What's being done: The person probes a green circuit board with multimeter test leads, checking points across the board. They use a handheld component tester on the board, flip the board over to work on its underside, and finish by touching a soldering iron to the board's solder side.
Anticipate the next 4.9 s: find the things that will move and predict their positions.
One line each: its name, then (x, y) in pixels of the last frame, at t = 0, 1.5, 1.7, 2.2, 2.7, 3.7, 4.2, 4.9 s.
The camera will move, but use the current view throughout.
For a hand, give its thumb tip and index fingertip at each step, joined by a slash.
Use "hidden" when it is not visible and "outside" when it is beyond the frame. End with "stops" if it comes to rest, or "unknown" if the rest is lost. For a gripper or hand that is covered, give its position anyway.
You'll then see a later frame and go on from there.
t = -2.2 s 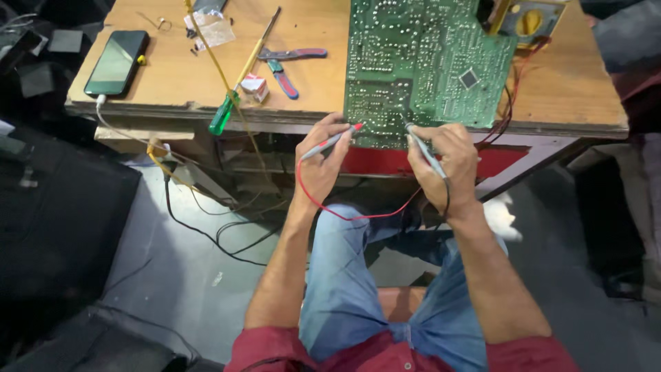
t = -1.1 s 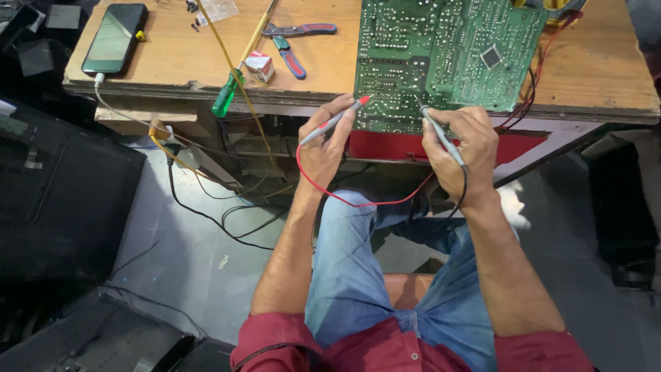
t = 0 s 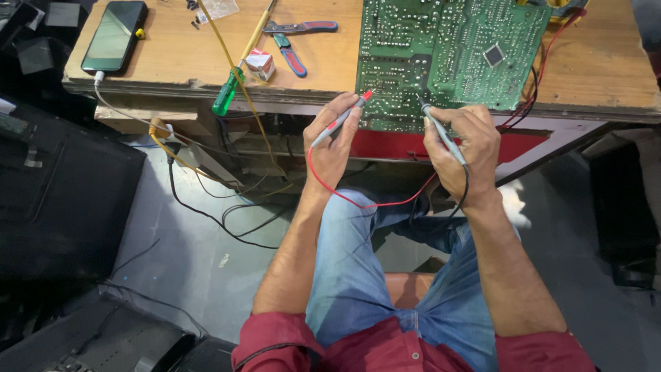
red multimeter probe: (340, 120) (347, 123) (347, 123) (348, 117) (342, 116) (420, 175) (415, 189) (442, 198)
black multimeter probe: (444, 134) (443, 137) (443, 137) (445, 131) (445, 131) (445, 189) (448, 198) (466, 208)
left hand: (357, 112)/(354, 97) (363, 115)/(359, 99) (364, 113)/(360, 97) (390, 97)/(388, 79) (378, 98)/(377, 82) (402, 231)/(395, 215) (130, 186)/(112, 178) (163, 159)/(152, 139)
right hand: (427, 124)/(431, 111) (427, 125)/(430, 111) (428, 124)/(432, 109) (465, 107)/(471, 91) (460, 114)/(465, 98) (398, 234)/(398, 213) (414, 247)/(412, 238) (475, 229)/(474, 211)

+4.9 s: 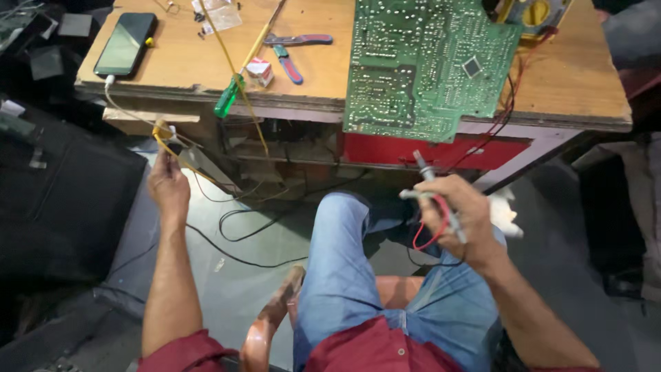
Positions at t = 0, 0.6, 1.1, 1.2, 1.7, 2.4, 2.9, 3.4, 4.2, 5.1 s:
red multimeter probe: (421, 194) (565, 99) (558, 70) stops
black multimeter probe: (441, 202) (588, 68) (531, 78) stops
black two-pin plug with cord: (170, 151) (223, 192) (371, 154) (398, 148) (415, 135) (429, 86) (406, 76) stops
left hand: (172, 151)/(164, 133) (219, 206)/(222, 196) (376, 165)/(369, 154) (402, 161)/(395, 151) (410, 148)/(407, 138) (306, 40)/(311, 32) (314, 23)/(320, 15) (319, 27)/(324, 14) (313, 28)/(324, 15) (312, 28)/(325, 15)
right hand: (429, 202)/(427, 186) (571, 95)/(574, 71) (512, 111)/(518, 101) (457, 160)/(461, 135) (417, 159)/(421, 135) (412, 93)/(422, 81) (389, 78)/(397, 64) (386, 78)/(394, 64) (386, 77)/(394, 64) (389, 74)/(396, 59)

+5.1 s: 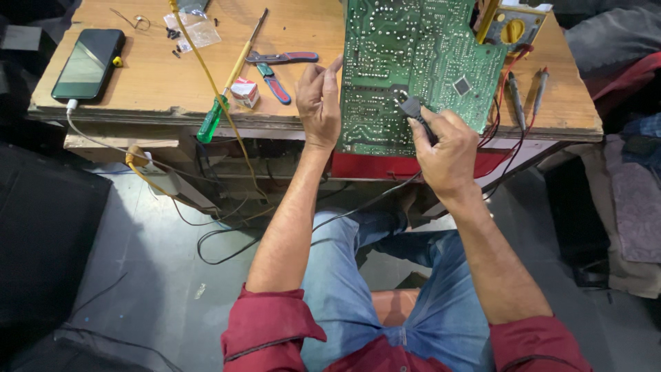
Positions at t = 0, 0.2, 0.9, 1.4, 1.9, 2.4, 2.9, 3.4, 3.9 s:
black two-pin plug with cord: (411, 107) (412, 108) (411, 108) (414, 108) (441, 97) (440, 105) (414, 105) (411, 108) (409, 110)
right hand: (412, 121)/(419, 107) (412, 122)/(421, 108) (413, 123)/(420, 110) (414, 123)/(423, 109) (445, 112)/(443, 111) (448, 116)/(454, 100) (421, 111)/(422, 97) (408, 118)/(418, 98) (405, 120)/(416, 99)

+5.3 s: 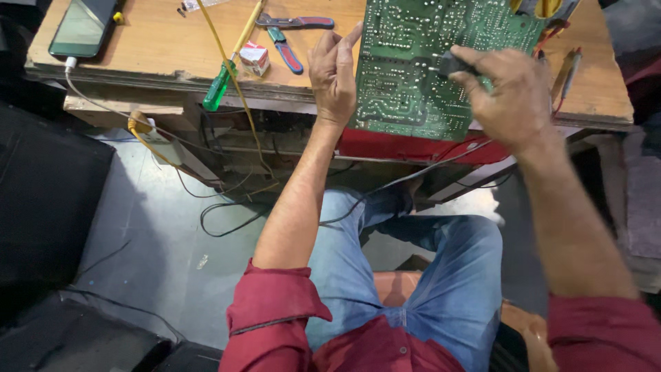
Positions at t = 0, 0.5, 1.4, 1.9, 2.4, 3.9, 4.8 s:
black two-pin plug with cord: (450, 64) (442, 66) (431, 66) (429, 65) (430, 65) (440, 82) (428, 92)
right hand: (451, 79)/(455, 54) (447, 76)/(442, 57) (443, 68)/(433, 56) (445, 69)/(432, 54) (446, 69)/(432, 54) (439, 96)/(444, 73) (426, 103)/(437, 83)

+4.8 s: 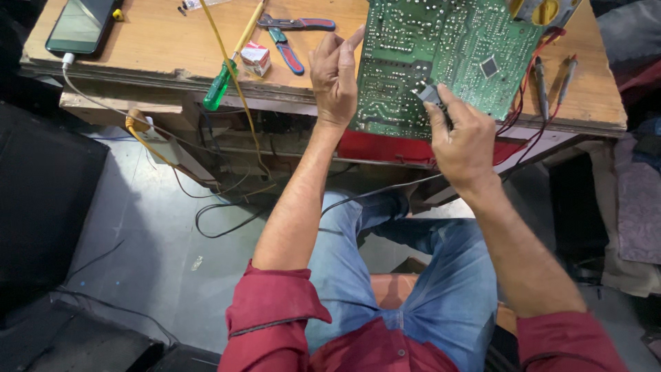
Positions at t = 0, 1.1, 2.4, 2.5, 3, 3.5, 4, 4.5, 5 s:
black two-pin plug with cord: (430, 94) (426, 92) (425, 85) (424, 85) (424, 87) (434, 82) (474, 74) (436, 86) (424, 88)
right hand: (427, 105)/(438, 86) (424, 104)/(432, 83) (422, 96)/(427, 74) (423, 100)/(427, 78) (425, 99)/(429, 77) (437, 97)/(444, 77) (492, 73)/(473, 81) (437, 98)/(441, 77) (423, 101)/(430, 80)

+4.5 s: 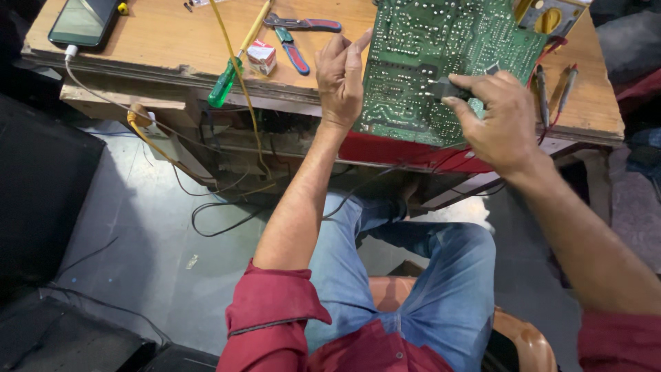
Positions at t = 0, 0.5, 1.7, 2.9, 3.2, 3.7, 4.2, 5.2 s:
black two-pin plug with cord: (446, 90) (434, 91) stops
right hand: (447, 102)/(451, 81) (432, 105)/(440, 83) (432, 103)/(441, 85) (429, 105)/(437, 84) (430, 105)/(439, 84) stops

